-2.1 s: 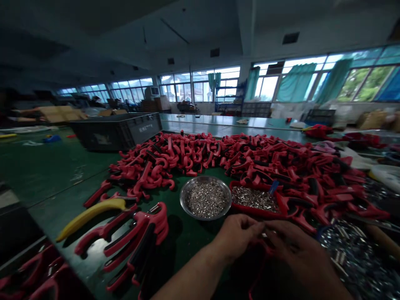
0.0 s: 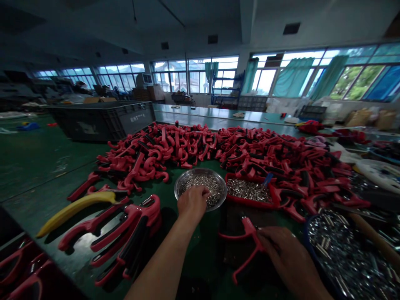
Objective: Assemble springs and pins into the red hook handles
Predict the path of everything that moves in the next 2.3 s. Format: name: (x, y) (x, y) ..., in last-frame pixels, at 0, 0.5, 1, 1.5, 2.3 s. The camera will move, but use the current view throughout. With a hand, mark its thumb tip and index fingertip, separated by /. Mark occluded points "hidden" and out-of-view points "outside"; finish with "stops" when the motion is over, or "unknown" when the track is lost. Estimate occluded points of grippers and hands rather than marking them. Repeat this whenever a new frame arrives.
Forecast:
red and black two-handled tool with spring: (251, 242) (250, 243) (251, 242) (260, 246) (262, 247)
left hand: (208, 193)/(208, 194) (209, 194)/(209, 194) (202, 191)/(205, 190) (261, 228)/(259, 227) (253, 229)/(263, 214)
right hand: (262, 237)/(258, 234) (270, 243)/(257, 235) (280, 257)/(256, 234) (277, 258)/(269, 238) (281, 255)/(273, 236)

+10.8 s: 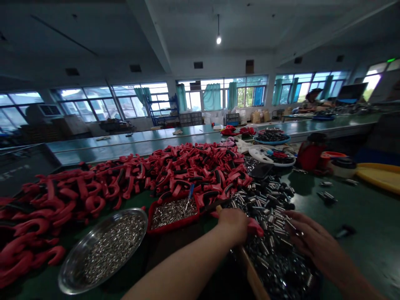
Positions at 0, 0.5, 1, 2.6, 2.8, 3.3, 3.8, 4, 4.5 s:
red hook handle: (254, 227) (253, 226) (219, 224) (182, 278) (180, 282) (176, 287) (189, 276) (191, 270) (195, 279)
metal spring with blade piece: hidden hidden (345, 230) (201, 271) (208, 278) (216, 269) (215, 259) (214, 258) (200, 260)
left hand: (246, 236)/(245, 229) (248, 237)/(245, 228) (235, 235)/(232, 233) (201, 264)/(196, 270) (200, 271)/(197, 275) (194, 282)/(196, 284) (200, 274)/(195, 273) (185, 253)/(196, 267) (194, 258)/(200, 286)
right hand: (290, 220)/(283, 215) (286, 220)/(282, 212) (335, 215)/(338, 220) (219, 277)/(205, 277) (222, 282)/(215, 281) (216, 270)/(215, 250) (216, 265)/(212, 237) (214, 266)/(209, 239) (205, 266)/(196, 249)

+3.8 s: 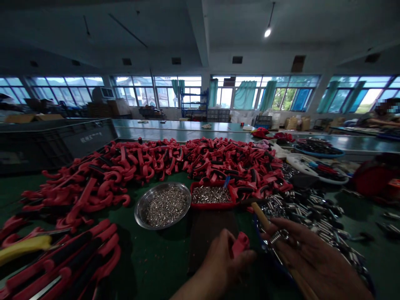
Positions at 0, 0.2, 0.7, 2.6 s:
metal spring with blade piece: (274, 239) (272, 238) (256, 237) (243, 243)
left hand: (253, 248)/(242, 247) (238, 228)/(243, 243) (243, 235)/(251, 257) (243, 240)/(252, 251)
right hand: (277, 243)/(268, 222) (274, 244)/(266, 223) (260, 242)/(251, 227) (257, 255)/(245, 248)

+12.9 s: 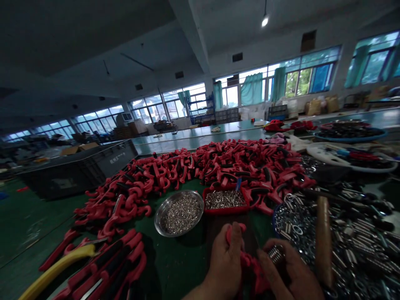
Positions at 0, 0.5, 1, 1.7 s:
red hook handle: hidden (245, 279) (243, 291) (244, 298)
metal spring with blade piece: hidden (258, 259) (249, 268) hidden
red mating handle: (234, 234) (233, 248) (232, 262) (236, 272)
left hand: (235, 223)/(243, 233) (234, 236)/(244, 250) (235, 247)/(243, 262) (237, 257)/(243, 280)

